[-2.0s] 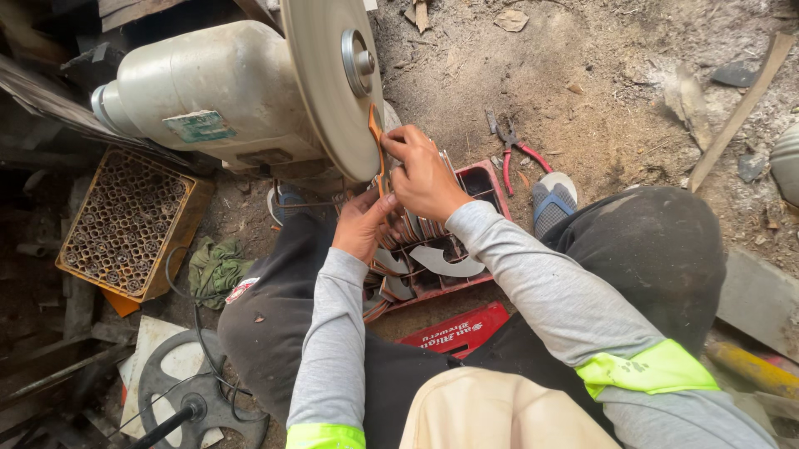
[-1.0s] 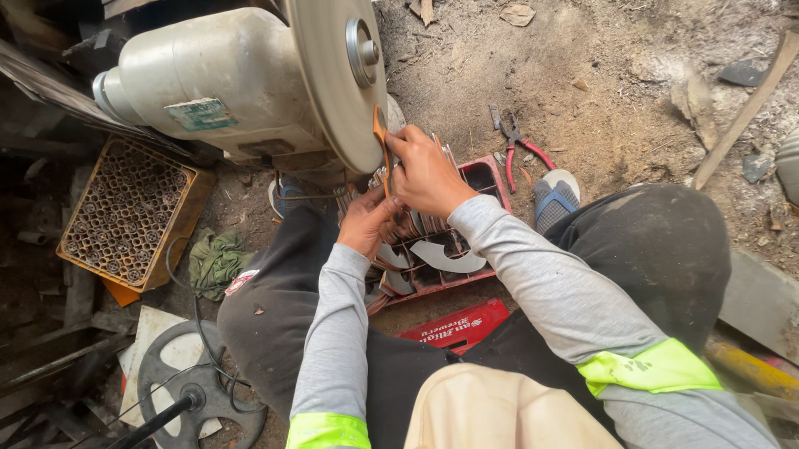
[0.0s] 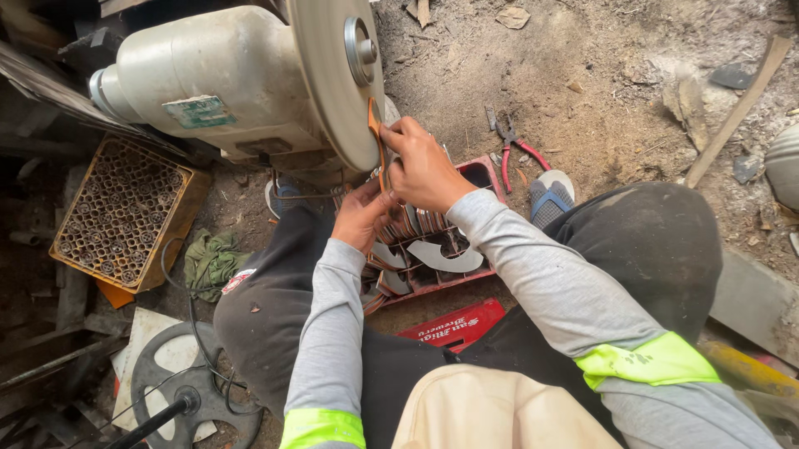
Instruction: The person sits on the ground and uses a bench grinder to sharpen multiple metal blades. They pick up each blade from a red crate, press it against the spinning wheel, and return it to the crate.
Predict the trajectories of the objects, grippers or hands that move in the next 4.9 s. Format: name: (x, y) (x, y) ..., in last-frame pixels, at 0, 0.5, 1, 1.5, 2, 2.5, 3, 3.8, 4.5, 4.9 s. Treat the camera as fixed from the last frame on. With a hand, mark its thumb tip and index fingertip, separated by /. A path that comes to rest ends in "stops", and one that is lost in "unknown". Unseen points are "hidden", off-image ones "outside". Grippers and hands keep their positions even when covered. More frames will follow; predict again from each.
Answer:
dark curved blade with orange edges: (378, 145) (398, 190) (402, 181) (378, 140) (417, 210) (420, 216) (497, 225) (487, 235) (476, 247) (476, 247)
curved silver blade: (444, 259) (444, 259) (444, 259) (444, 259) (444, 259) (444, 259) (467, 253) (461, 276) (430, 178) (410, 156)
left hand: (392, 194)/(396, 181) (391, 240)/(363, 203) (416, 226)/(398, 198) (388, 189)/(394, 189) (396, 254)/(378, 212) (416, 257)/(390, 219) (457, 259)/(450, 237) (465, 268)/(461, 261) (415, 228)/(402, 192) (429, 213)/(418, 182)
right hand: (398, 161)/(380, 126) (452, 204)/(428, 198) (429, 182)/(409, 166) (406, 165)/(386, 128) (457, 188)/(427, 188) (454, 198)/(446, 191) (525, 227)/(529, 219) (480, 261)/(466, 247) (433, 166)/(432, 148) (416, 142)/(411, 121)

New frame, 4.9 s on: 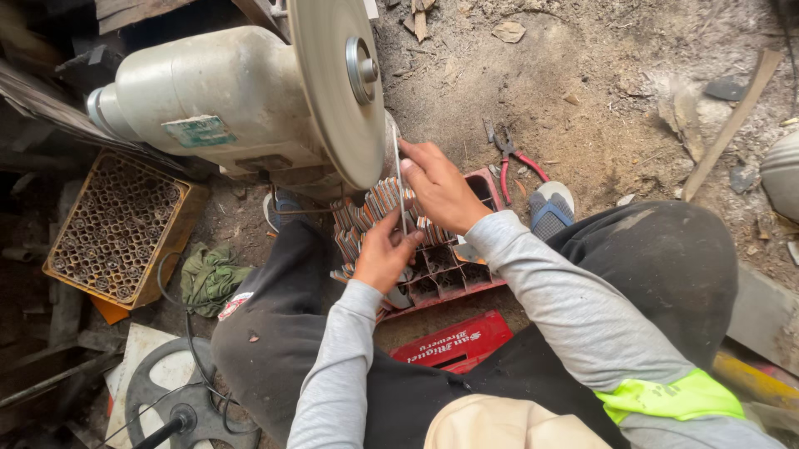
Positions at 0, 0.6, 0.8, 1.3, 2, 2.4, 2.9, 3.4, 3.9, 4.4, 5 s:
curved silver blade: (399, 181) (383, 167) (379, 182) (381, 183) (396, 213) (384, 175) (377, 175) (403, 203) (380, 148) (401, 215) (379, 158)
left hand: (421, 235)/(409, 203) (403, 224)/(402, 207) (405, 240)/(403, 219) (404, 239)/(400, 212) (412, 266)/(410, 243) (402, 228)/(402, 209) (388, 224)/(393, 219) (404, 262)/(381, 228) (390, 197)/(394, 191) (397, 267)/(375, 235) (395, 213)/(395, 197)
right hand: (405, 166)/(400, 144) (401, 168)/(388, 132) (399, 189)/(385, 150) (402, 191)/(385, 154) (411, 228)/(395, 191) (403, 196)/(387, 150) (391, 194)/(379, 149) (424, 211)/(397, 190) (398, 165)/(383, 117) (425, 230)/(400, 212) (398, 173)/(383, 127)

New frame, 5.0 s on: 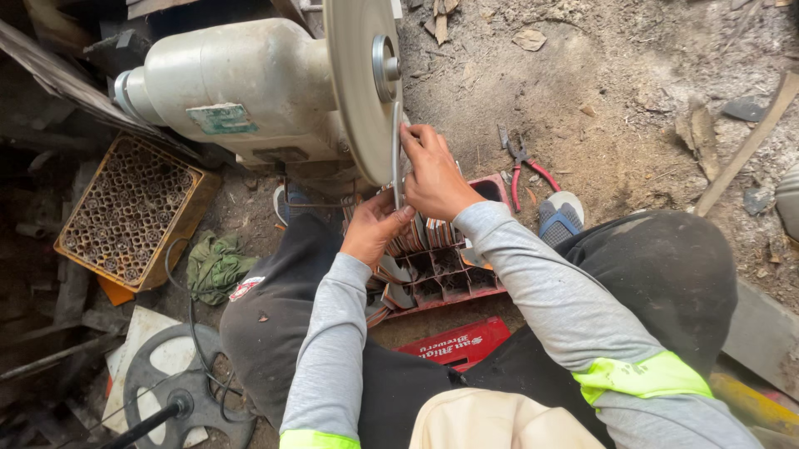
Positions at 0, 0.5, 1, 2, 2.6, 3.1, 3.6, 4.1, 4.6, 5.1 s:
curved silver blade: (397, 156) (433, 203) (431, 220) (402, 209) (400, 159) (393, 194) (403, 204) (395, 166) (431, 232) (431, 183)
left hand: (409, 211)/(409, 196) (453, 256)/(440, 238) (441, 265)/(409, 206) (429, 255)/(405, 219) (418, 208)/(417, 186) (416, 244)/(413, 220) (416, 253)/(385, 219) (414, 214)/(414, 197) (394, 271)/(405, 223) (447, 230)/(434, 215)
right hand: (415, 172)/(404, 126) (436, 245)/(448, 220) (445, 195)/(438, 182) (430, 218)/(412, 196) (422, 171)/(407, 138) (417, 210)/(401, 176) (432, 214)/(413, 199) (417, 187)/(402, 149) (450, 230)/(438, 216) (429, 208)/(439, 192)

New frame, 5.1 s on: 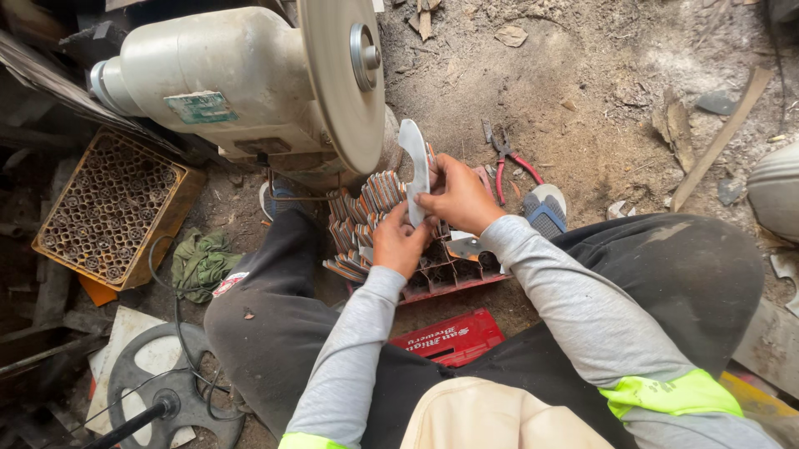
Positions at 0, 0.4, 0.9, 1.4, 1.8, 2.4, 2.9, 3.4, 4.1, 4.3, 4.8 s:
dark curved blade with orange edges: (472, 247) (472, 247) (472, 244) (472, 243) (472, 242) (446, 228) (411, 267) (406, 264) (410, 247) (398, 253) (430, 230)
curved silver blade: (418, 171) (382, 135) (383, 159) (439, 221) (465, 235) (436, 219) (401, 256) (397, 255) (400, 238) (388, 243) (422, 221)
curved silver blade: hidden hidden hidden hidden (471, 244) (440, 227) (395, 264) (390, 262) (396, 244) (386, 250) (419, 228)
left hand: (436, 219)/(423, 204) (388, 184)/(396, 181) (390, 209)/(397, 204) (421, 257)/(407, 225) (413, 256)/(401, 237) (406, 231)/(402, 233) (363, 235)/(374, 223) (378, 236)/(383, 222) (360, 238)/(368, 230) (391, 237)/(385, 235) (371, 267)/(350, 246)
right hand: (417, 197)/(427, 180) (400, 155)/(388, 113) (401, 185)/(388, 138) (472, 215)/(448, 184) (487, 243)/(488, 216) (463, 234)/(462, 212) (417, 283)/(394, 250) (411, 284)/(394, 245) (423, 263)/(426, 252) (418, 273)/(409, 256) (417, 250)/(425, 230)

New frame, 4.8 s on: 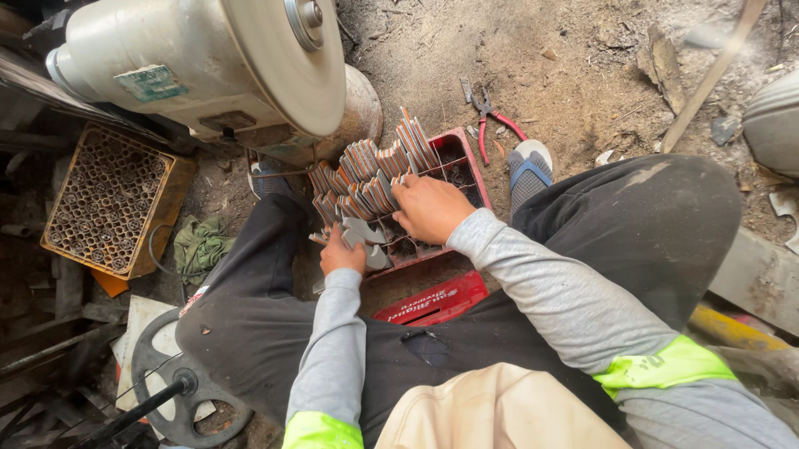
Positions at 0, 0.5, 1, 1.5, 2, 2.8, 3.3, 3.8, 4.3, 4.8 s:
stack of silver and orange blades: (416, 142) (416, 142) (416, 142) (416, 142) (426, 135) (455, 152) (405, 225) (376, 270) (377, 287) (391, 294)
left hand: (359, 242)/(336, 223) (380, 264)/(353, 261) (385, 257)/(356, 248) (404, 240)/(398, 234) (431, 202)/(433, 177) (425, 170)/(402, 137) (409, 196)/(419, 184) (390, 206)/(404, 198) (389, 201)/(402, 194) (400, 202)/(416, 195)
right hand: (396, 220)/(403, 198) (419, 196)/(433, 186) (432, 167)/(443, 116) (426, 157)/(422, 115) (427, 152)/(417, 122) (434, 143)/(423, 132) (413, 238)/(427, 195) (430, 294)/(431, 264) (421, 304)/(419, 270) (433, 305)/(440, 278)

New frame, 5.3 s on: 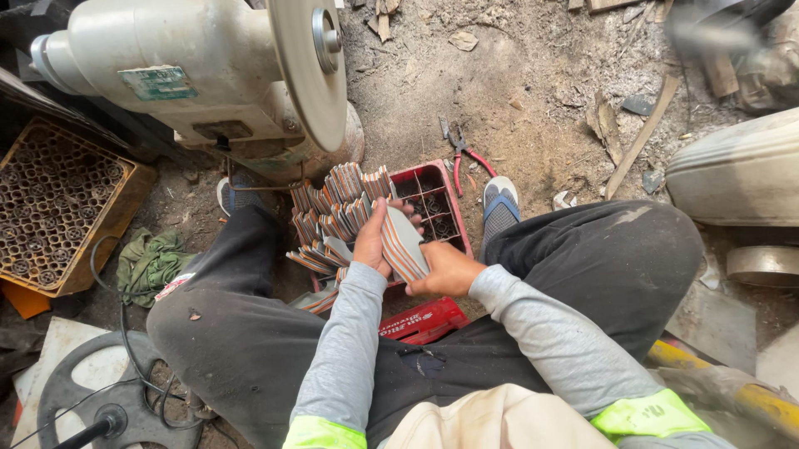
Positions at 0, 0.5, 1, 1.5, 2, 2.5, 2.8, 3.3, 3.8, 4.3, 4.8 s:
stack of silver and orange blades: (403, 246) (419, 222) (414, 219) (432, 233) stops
pointed silver blade: hidden hidden hidden (408, 206) (393, 165) (357, 122) (357, 124) (375, 184) (353, 131) (353, 139) (374, 165)
left hand: (377, 202)/(395, 202) (364, 236)/(365, 228) (382, 251)/(373, 243) (390, 257)/(372, 239) (382, 222)/(372, 200) (370, 174)/(375, 182) (368, 175)/(373, 180) (351, 238)/(337, 199) (366, 180)/(367, 178) (362, 190)/(367, 189) (356, 226)/(343, 187)
right hand: (409, 293)/(418, 270) (426, 256)/(433, 240) (411, 253)/(432, 230) (405, 236)/(420, 220) (384, 194)/(392, 169) (371, 136)/(365, 100) (373, 144)/(365, 104) (384, 186)/(377, 171) (367, 142)/(360, 111) (368, 157)/(359, 120) (380, 171)/(371, 157)

